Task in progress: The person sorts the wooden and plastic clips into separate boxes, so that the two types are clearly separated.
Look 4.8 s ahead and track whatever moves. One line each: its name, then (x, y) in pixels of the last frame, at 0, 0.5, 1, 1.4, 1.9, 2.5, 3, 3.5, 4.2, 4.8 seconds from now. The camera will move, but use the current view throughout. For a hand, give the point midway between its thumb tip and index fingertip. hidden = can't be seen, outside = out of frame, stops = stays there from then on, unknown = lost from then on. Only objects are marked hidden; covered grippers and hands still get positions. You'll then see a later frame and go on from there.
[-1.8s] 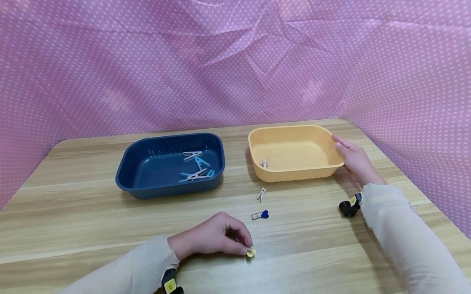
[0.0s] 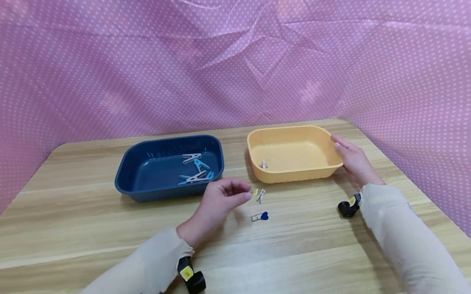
small clip with yellow decoration: (255, 192) (256, 182) (263, 171) (266, 165) (269, 159) (271, 154) (276, 149) (270, 166) stops
left hand: (248, 190) (250, 181) (257, 170) (260, 164) (263, 159) (266, 153) (271, 149) (271, 147) (270, 158) (265, 171)

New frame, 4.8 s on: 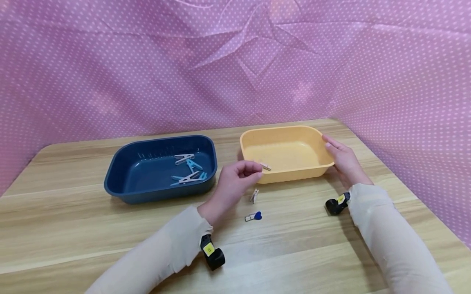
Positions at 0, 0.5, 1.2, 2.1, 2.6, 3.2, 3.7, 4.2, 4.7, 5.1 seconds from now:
small clip with blue heart: (255, 216) (255, 216) (255, 216) (255, 216) (257, 218) (258, 217) (260, 209) (261, 199) (261, 183) (259, 167)
left hand: (259, 171) (258, 181) (257, 195) (255, 212) (255, 217) (255, 218) (257, 211) (257, 201) (257, 185) (256, 169)

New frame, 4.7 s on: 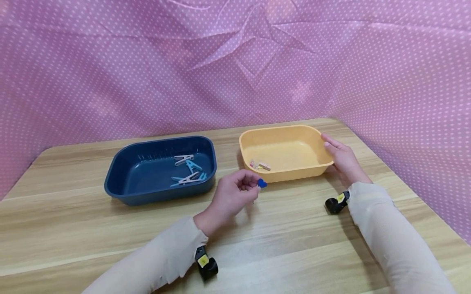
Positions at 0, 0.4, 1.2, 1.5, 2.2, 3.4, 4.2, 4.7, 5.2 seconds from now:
small clip with blue heart: (261, 183) (259, 167) (258, 152) (259, 149) (264, 158) (262, 169) stops
left hand: (257, 184) (255, 169) (256, 154) (257, 150) (259, 140) (254, 154) (256, 175) (256, 186) (257, 192)

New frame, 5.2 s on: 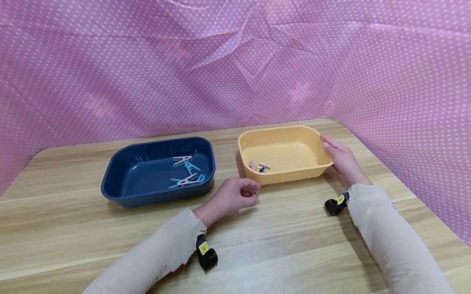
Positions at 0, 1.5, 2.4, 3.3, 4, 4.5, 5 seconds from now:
small white wooden clothespin: (254, 194) (256, 196) (256, 194) (256, 190) (255, 178) (256, 172) (255, 167)
left hand: (257, 193) (257, 196) (257, 192) (256, 188) (255, 176) (256, 169) (256, 163)

